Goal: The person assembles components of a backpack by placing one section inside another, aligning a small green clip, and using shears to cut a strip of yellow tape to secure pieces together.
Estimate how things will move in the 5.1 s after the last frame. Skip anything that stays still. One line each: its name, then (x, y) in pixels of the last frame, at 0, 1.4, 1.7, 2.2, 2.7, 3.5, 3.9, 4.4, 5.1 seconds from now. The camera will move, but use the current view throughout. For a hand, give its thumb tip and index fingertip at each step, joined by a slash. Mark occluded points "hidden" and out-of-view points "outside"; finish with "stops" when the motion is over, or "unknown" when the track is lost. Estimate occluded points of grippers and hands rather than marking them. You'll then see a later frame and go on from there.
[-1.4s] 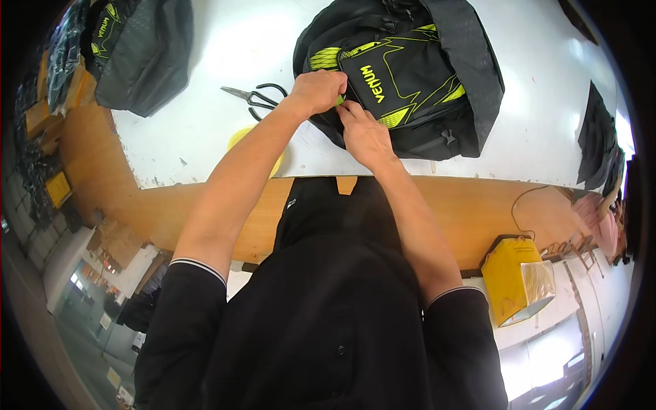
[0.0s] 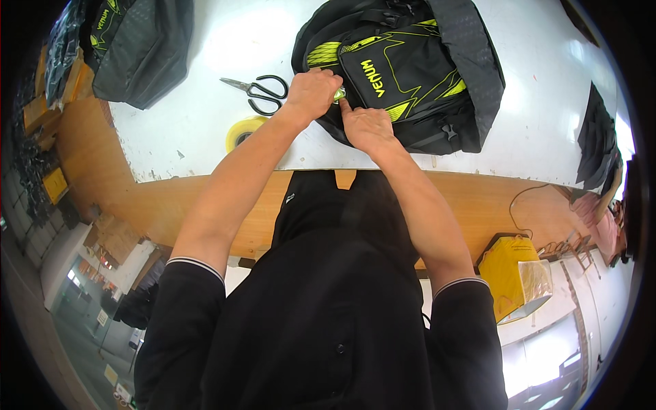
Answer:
black and neon green backpack: (400, 70) (394, 65) (399, 67) (399, 65) (398, 65) (394, 67) (395, 71) (398, 85) (396, 86)
left hand: (328, 91)/(335, 82) (324, 91)/(325, 90) (333, 94)/(337, 93) (322, 98)/(328, 90) (324, 94)/(327, 88) (320, 88)/(316, 68) (327, 96)/(310, 95) (321, 98)/(297, 98) (331, 101)/(330, 93)
right hand: (355, 116)/(348, 100) (349, 117)/(348, 92) (352, 122)/(349, 94) (350, 119)/(348, 92) (349, 114)/(347, 98) (467, 66)/(494, 62) (480, 60)/(499, 60) (485, 82)/(477, 84) (486, 89)/(480, 83)

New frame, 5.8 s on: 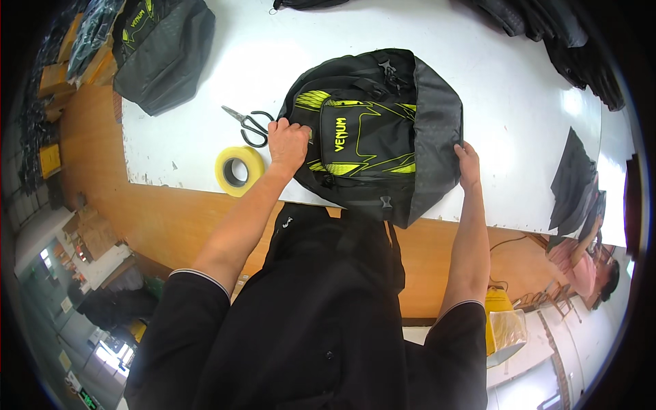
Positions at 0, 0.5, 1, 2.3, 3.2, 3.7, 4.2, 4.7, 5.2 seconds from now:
black and neon green backpack: (372, 136) (368, 134) (365, 130) (357, 129) (358, 130) (357, 131) (367, 137) (351, 118) (141, 47)
left hand: (303, 133)/(304, 135) (304, 137)/(303, 134) (301, 131)/(304, 129) (302, 135)/(303, 127) (304, 136)/(305, 125) (274, 130)/(267, 117) (299, 150)/(295, 145) (262, 135)/(263, 125) (72, 35)/(74, 30)
right hand: (454, 143)/(455, 138) (402, 129)/(400, 115) (311, 139)/(310, 135) (315, 146)/(311, 130) (319, 148)/(320, 132) (316, 142)/(313, 128) (450, 118)/(465, 122) (475, 126)/(470, 112) (335, 74)/(334, 49)

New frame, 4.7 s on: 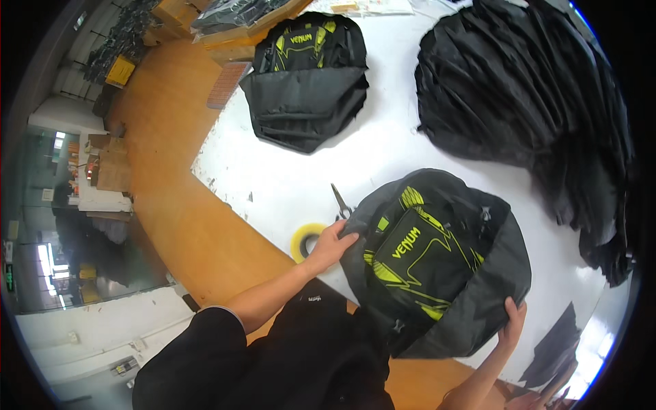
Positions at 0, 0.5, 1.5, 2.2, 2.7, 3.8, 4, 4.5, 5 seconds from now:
black and neon green backpack: (436, 262) (384, 125) (331, 66) (326, 75) stops
black and neon green backpack: hidden hidden hidden hidden hidden hidden (524, 282) (475, 305) (476, 307)
left hand: (356, 233)/(358, 223) (284, 3)/outside (323, 104)/(319, 75) (360, 219)/(365, 197) (407, 324)/(406, 311) (448, 239)/(447, 244) (479, 205)/(474, 213) (453, 252)/(466, 225) (440, 260)/(434, 250)
right hand: (508, 298)/(508, 283) (478, 259)/(475, 229) (372, 142)/(370, 144) (459, 282)/(455, 275) (618, 236)/(620, 229) unknown

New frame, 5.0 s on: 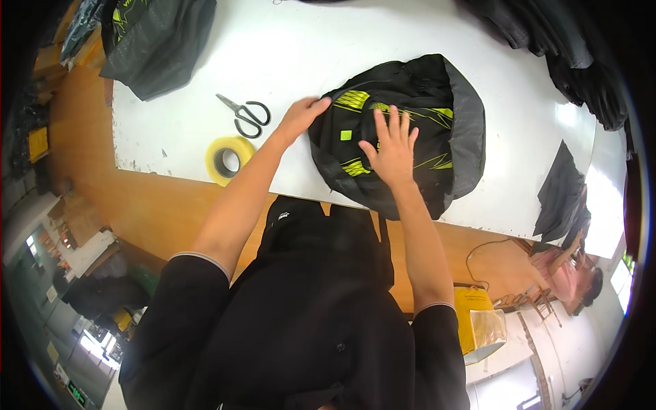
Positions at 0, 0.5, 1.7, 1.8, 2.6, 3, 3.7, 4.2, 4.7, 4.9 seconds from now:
yellow tape roll: (231, 160) (220, 162) (246, 154) (246, 154) (233, 158) (236, 156) (286, 165) (274, 168) (269, 169) (274, 167)
black-handled shears: (243, 114) (243, 114) (268, 112) (269, 113) (264, 123) (252, 131) (306, 151) (271, 207) (245, 216) (242, 217)
left hand: (325, 101)/(322, 97) (234, 148)/(232, 140) (248, 179)/(255, 176) (248, 178)/(255, 176) (241, 176)/(244, 175) (246, 175)/(249, 174) (265, 191)/(267, 189) (266, 200)/(265, 201) (270, 201)/(270, 199) (270, 199)/(276, 193)
right hand: (365, 139)/(379, 108) (312, 124)/(306, 110) (280, 129)/(289, 107) (281, 130)/(291, 108) (253, 143)/(271, 134) (251, 148)/(269, 135) (313, 159)/(328, 152) (296, 222)/(301, 199) (261, 218)/(284, 212) (257, 219)/(282, 212)

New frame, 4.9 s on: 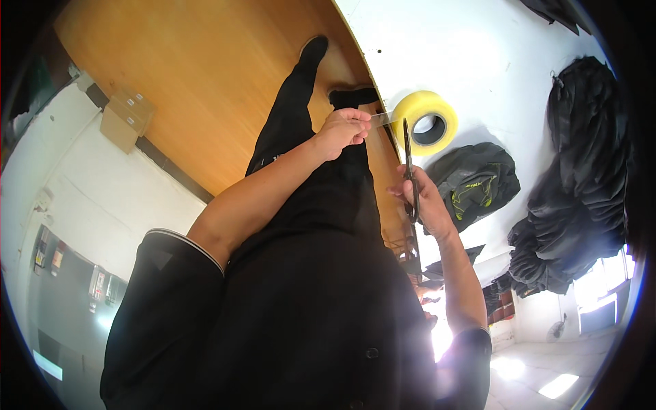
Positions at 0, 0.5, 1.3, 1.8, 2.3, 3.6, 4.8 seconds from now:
yellow tape roll: (424, 124) (424, 123) (424, 123) (424, 123) (424, 123) (424, 118) (387, 60)
black-handled shears: (409, 169) (411, 167) (418, 169) (420, 174) (417, 176) (422, 125) (456, 29)
left hand: (366, 122)/(368, 117) (364, 125)/(370, 124) (382, 126)/(384, 129) (390, 127)/(383, 125) (383, 129)/(371, 126) (372, 119)/(364, 115) (469, 118)/(464, 112)
right hand: (406, 176)/(398, 169) (407, 166)/(398, 170) (410, 167)/(407, 171) (412, 169)/(411, 183) (409, 172)/(415, 190) (411, 132)/(431, 134) (465, 129)/(457, 119)

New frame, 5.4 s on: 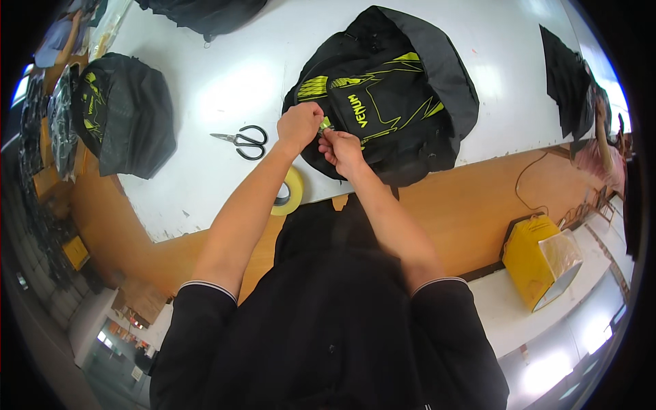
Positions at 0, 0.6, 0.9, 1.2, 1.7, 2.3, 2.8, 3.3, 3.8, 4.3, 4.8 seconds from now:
right hand: (326, 126)/(322, 133) (322, 122)/(320, 129) (320, 123)/(318, 130) (319, 122)/(317, 130) (319, 122)/(318, 132) (319, 122)/(318, 135) (325, 142)/(321, 124) (329, 148)/(327, 129) (331, 148)/(328, 129) (338, 146)/(339, 122) (334, 148)/(334, 123)

